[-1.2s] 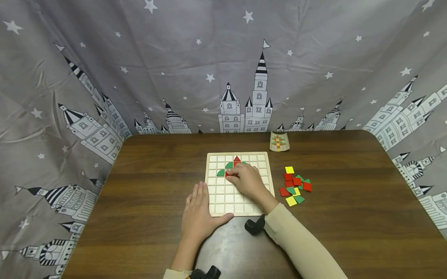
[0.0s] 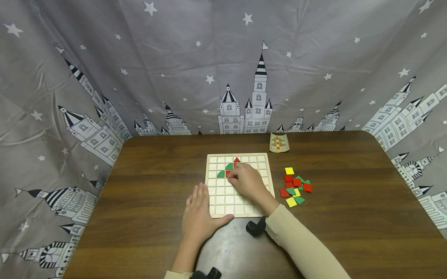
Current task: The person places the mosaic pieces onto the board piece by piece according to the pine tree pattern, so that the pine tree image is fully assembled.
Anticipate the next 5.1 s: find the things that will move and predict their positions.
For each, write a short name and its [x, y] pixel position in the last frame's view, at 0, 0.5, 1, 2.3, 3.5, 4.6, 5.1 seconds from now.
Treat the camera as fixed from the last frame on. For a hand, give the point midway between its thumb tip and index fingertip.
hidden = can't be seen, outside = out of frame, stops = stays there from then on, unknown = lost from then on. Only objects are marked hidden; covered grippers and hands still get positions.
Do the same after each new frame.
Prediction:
yellow square tile: [289, 170] [289, 170] [289, 170] [270, 166] [236, 174] stops
right hand: [220, 179] [247, 172] [280, 169] [260, 168] [227, 174] stops

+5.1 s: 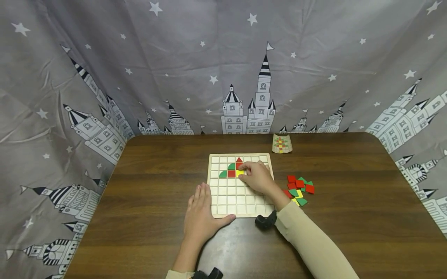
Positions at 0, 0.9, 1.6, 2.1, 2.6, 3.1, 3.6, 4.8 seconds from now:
red square tile: [292, 178] [292, 178] [292, 178] [291, 179] [291, 180] [288, 179] [282, 178] [248, 175]
right hand: [230, 173] [230, 172] [232, 173] [268, 171] [279, 178] [276, 179] [269, 177] [236, 175]

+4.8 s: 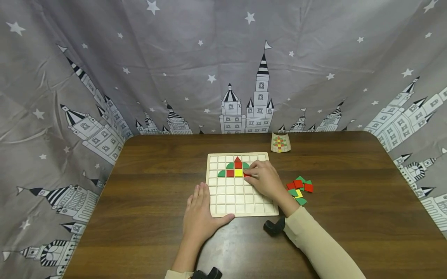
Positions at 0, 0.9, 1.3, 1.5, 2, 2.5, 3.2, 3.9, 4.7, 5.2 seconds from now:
green quarter-circle tile: [301, 179] [301, 179] [301, 179] [301, 179] [301, 179] [301, 179] [299, 178] [299, 177] [300, 173] [295, 172]
right hand: [235, 174] [236, 173] [236, 172] [236, 173] [238, 173] [240, 171] [291, 173] [291, 174] [287, 172] [284, 171]

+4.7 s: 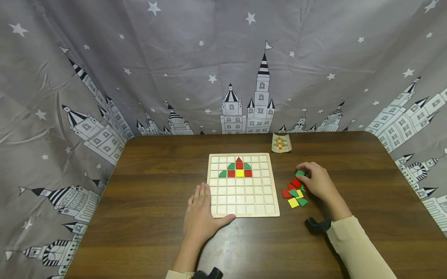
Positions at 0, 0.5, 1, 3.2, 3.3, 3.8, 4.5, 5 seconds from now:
green quarter-circle tile: [300, 173] [296, 172] [293, 171] [255, 173] stops
right hand: [288, 172] [285, 171] [284, 167] [246, 172] [247, 172] [278, 169] [299, 182] [300, 181]

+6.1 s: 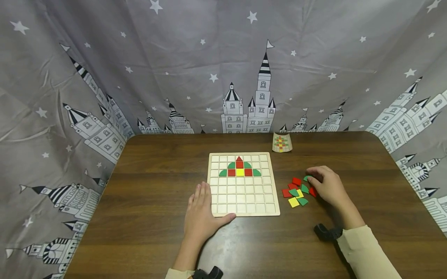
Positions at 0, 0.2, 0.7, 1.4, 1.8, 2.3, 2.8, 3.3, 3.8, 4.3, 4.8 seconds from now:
green quarter-circle tile: [307, 178] [308, 179] [301, 174] [238, 181] [231, 183] stops
right hand: [298, 175] [298, 177] [291, 174] [229, 181] [222, 183] [222, 181] [221, 181] [248, 173] [297, 177] [292, 181] [291, 180]

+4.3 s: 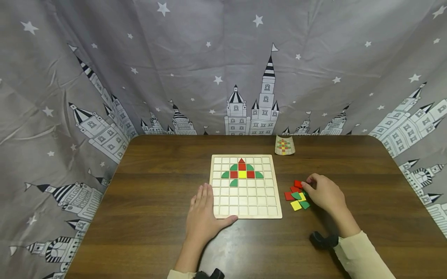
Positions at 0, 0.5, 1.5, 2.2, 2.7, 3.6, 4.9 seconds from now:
red square tile: [298, 184] [298, 183] [293, 179] [246, 185] [242, 185] stops
right hand: [295, 184] [294, 183] [286, 180] [240, 185] [235, 185] [233, 184] [292, 183]

